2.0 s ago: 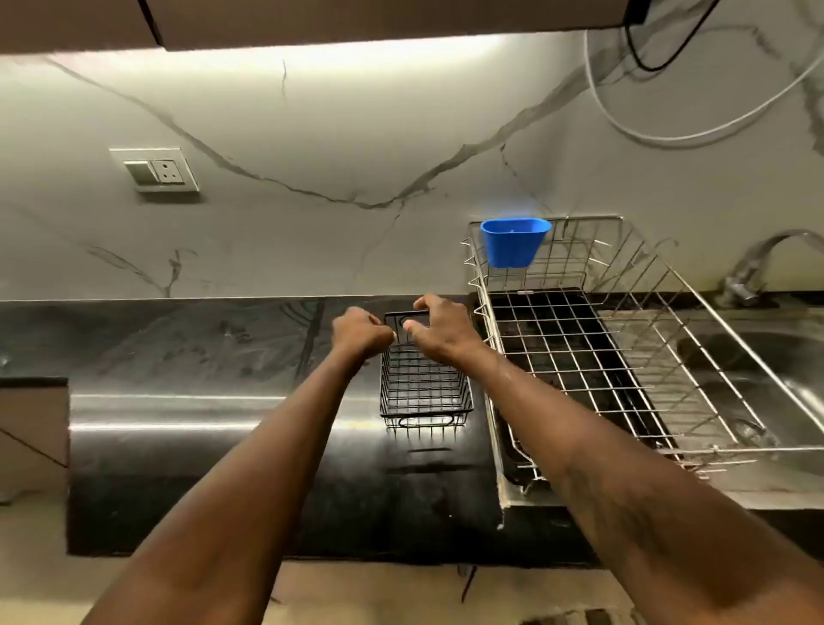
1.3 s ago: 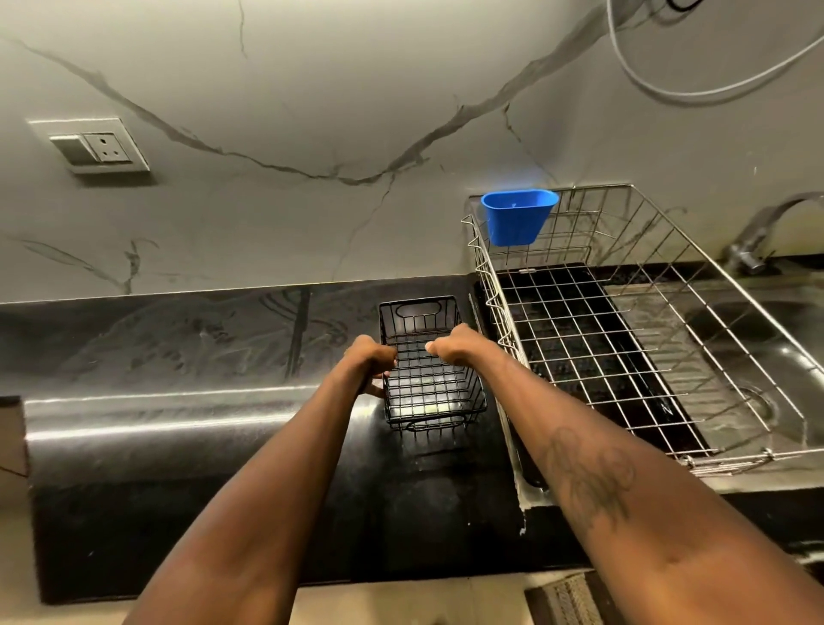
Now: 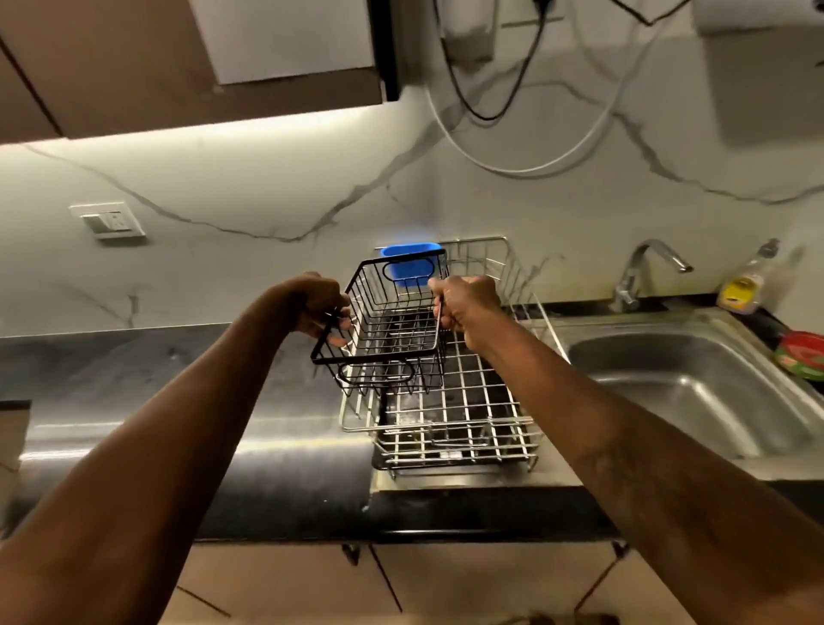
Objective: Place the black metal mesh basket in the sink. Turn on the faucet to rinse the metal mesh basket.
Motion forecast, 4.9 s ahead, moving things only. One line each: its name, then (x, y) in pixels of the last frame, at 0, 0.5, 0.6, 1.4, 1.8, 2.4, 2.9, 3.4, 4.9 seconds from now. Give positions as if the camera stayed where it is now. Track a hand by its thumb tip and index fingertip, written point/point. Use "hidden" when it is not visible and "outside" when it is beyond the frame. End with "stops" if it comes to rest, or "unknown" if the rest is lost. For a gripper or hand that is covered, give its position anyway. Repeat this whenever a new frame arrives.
black wire mesh basket: (386, 325) (590, 312) (619, 311) (685, 366) (676, 385) (656, 405) (659, 403) (661, 402) (664, 415)
left hand: (333, 304)/(345, 308) (547, 288)/(546, 303) (574, 283)/(572, 298) (637, 348)/(646, 357) (636, 377)/(633, 381) (619, 403)/(620, 405) (649, 307)/(632, 318) (632, 301)/(635, 314) (619, 388)/(621, 391)
right hand: (432, 286)/(435, 295) (643, 272)/(639, 283) (668, 275)/(663, 285) (709, 339)/(707, 347) (701, 369)/(700, 371) (685, 400)/(684, 396) (677, 379)/(676, 377) (670, 378)/(670, 377) (623, 365)/(629, 375)

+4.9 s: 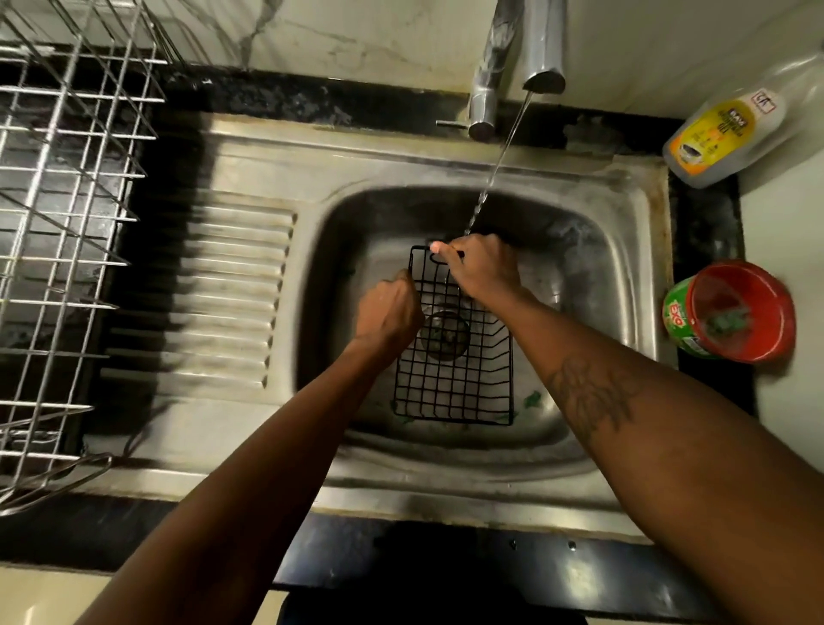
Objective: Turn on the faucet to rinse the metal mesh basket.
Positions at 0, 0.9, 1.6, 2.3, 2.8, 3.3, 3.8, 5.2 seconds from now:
black wire mesh basket: (456, 339) (463, 342) (465, 341) (467, 334) (464, 330) (460, 333) (460, 336) (472, 343)
left hand: (408, 286)/(410, 292) (416, 288)/(416, 294) (434, 282)/(422, 292) (422, 282)/(418, 283) (427, 275)/(418, 274) (424, 280)/(417, 283) (416, 286)/(413, 283) (414, 274)/(417, 268)
right hand: (438, 244)/(450, 257) (464, 260)/(467, 265) (432, 292)/(436, 296) (432, 278)/(430, 275) (437, 267)/(440, 269) (433, 271)/(437, 268) (429, 267)/(428, 266) (445, 250)/(443, 244)

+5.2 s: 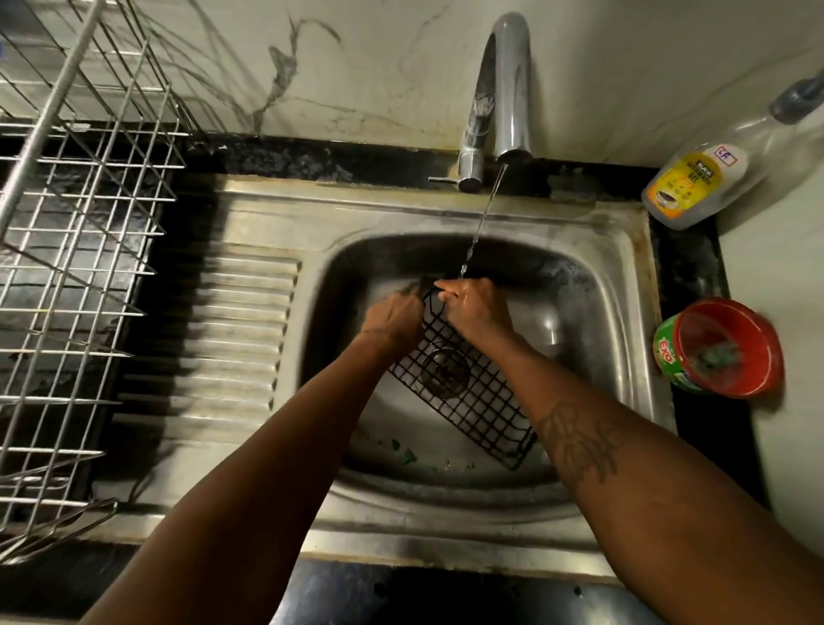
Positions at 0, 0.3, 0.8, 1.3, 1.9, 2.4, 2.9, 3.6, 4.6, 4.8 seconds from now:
black wire mesh basket: (471, 380) (476, 363) (479, 360) (447, 350) (450, 347) (481, 362) (475, 365) (471, 363) (455, 344) (463, 343)
left hand: (413, 315)/(416, 308) (405, 324)/(409, 335) (410, 319)/(413, 327) (377, 318)/(383, 323) (374, 314)/(379, 315) (415, 320)/(418, 325) (411, 323)/(413, 327) (395, 327)/(395, 333) (381, 315)/(386, 321) (394, 313)/(397, 319)
right hand: (442, 291)/(440, 285) (451, 306)/(448, 303) (422, 298)/(419, 305) (428, 299)/(429, 296) (493, 307)/(488, 300) (426, 301)/(418, 309) (432, 307)/(430, 307) (421, 307)/(420, 303) (456, 324)/(455, 323) (463, 326)/(467, 319)

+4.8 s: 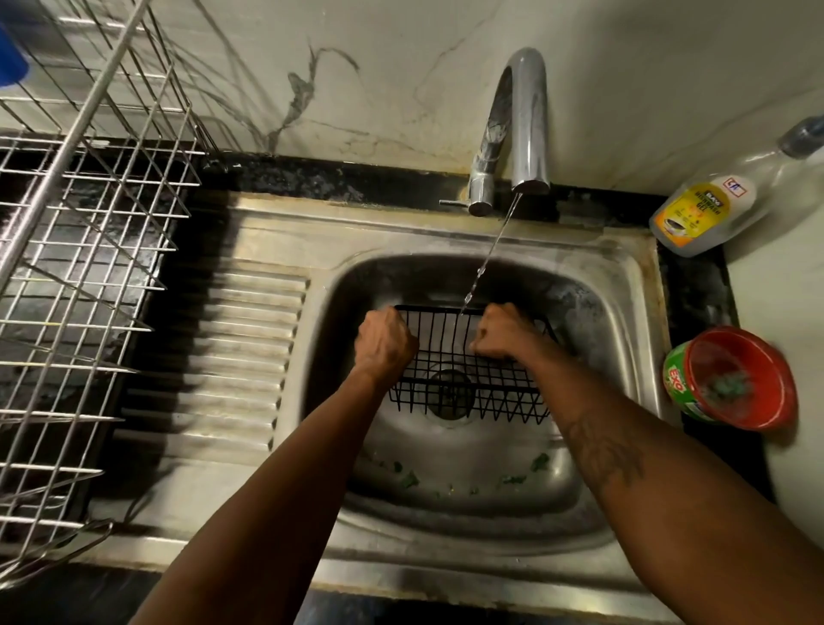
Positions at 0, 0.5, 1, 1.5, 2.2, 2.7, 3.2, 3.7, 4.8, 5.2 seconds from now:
black wire mesh basket: (469, 365) (466, 365) (455, 366) (482, 378) (467, 373) (450, 360) (459, 365) (424, 387) (480, 406) (454, 401)
left hand: (400, 332)/(403, 339) (390, 332)/(395, 338) (380, 335)/(386, 343) (417, 340)/(410, 351) (390, 339)/(392, 349) (378, 347)/(381, 357) (435, 318)/(430, 323) (407, 346)/(399, 345) (428, 356)/(428, 353) (408, 348)/(409, 347)
right hand: (468, 347)/(473, 340) (475, 354)/(469, 348) (456, 348)/(459, 345) (426, 338)/(419, 337) (438, 349)/(433, 345) (458, 339)/(461, 338) (477, 315)/(486, 321) (477, 319)/(468, 318) (469, 323)/(470, 322) (484, 323)/(476, 321)

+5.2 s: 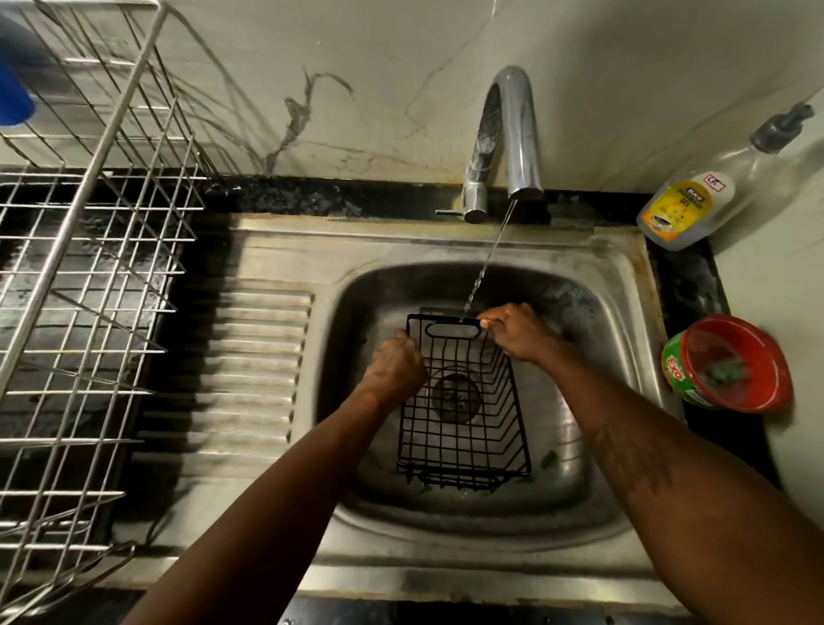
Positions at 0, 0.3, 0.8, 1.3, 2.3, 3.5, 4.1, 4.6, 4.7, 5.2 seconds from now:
black wire mesh basket: (461, 403) (483, 404) (479, 403) (479, 400) (472, 407) (474, 398) (472, 392) (475, 392) (474, 396) (494, 391)
left hand: (413, 355)/(414, 353) (430, 363)/(428, 356) (422, 357)/(421, 352) (422, 354)/(420, 348) (434, 354)/(430, 355) (417, 347)/(418, 348) (413, 350)/(409, 343) (428, 372)/(415, 373) (412, 350)/(399, 361) (422, 346)/(426, 356)
right hand: (484, 326)/(476, 324) (449, 323)/(442, 336) (455, 317)/(456, 321) (477, 333)/(461, 321) (434, 341)/(430, 350) (459, 346)/(463, 343) (459, 329)/(456, 333) (489, 315)/(487, 302) (481, 317)/(478, 316) (462, 325)/(450, 318)

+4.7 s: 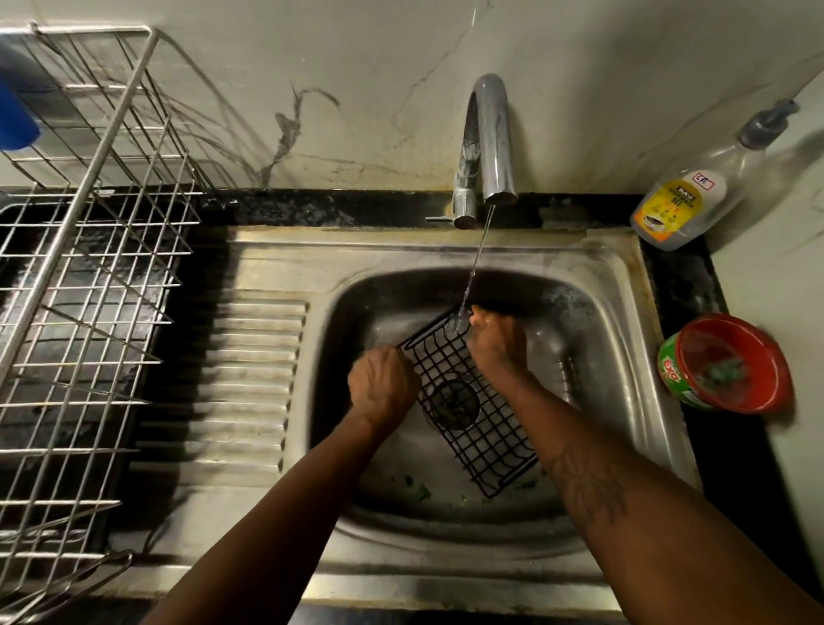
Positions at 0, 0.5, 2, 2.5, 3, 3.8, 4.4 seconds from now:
black wire mesh basket: (471, 402) (491, 397) (474, 388) (467, 381) (481, 388) (453, 376) (451, 380)
left hand: (407, 356)/(394, 368) (418, 353)/(422, 362) (397, 346)/(403, 355) (388, 347)/(392, 354) (408, 339)/(414, 354) (377, 327)/(384, 341) (376, 337)/(384, 349)
right hand: (477, 322)/(474, 321) (458, 331)/(446, 324) (446, 336)/(441, 346) (437, 332)/(437, 346) (473, 335)/(465, 334) (461, 324)/(451, 327) (445, 342)/(448, 340)

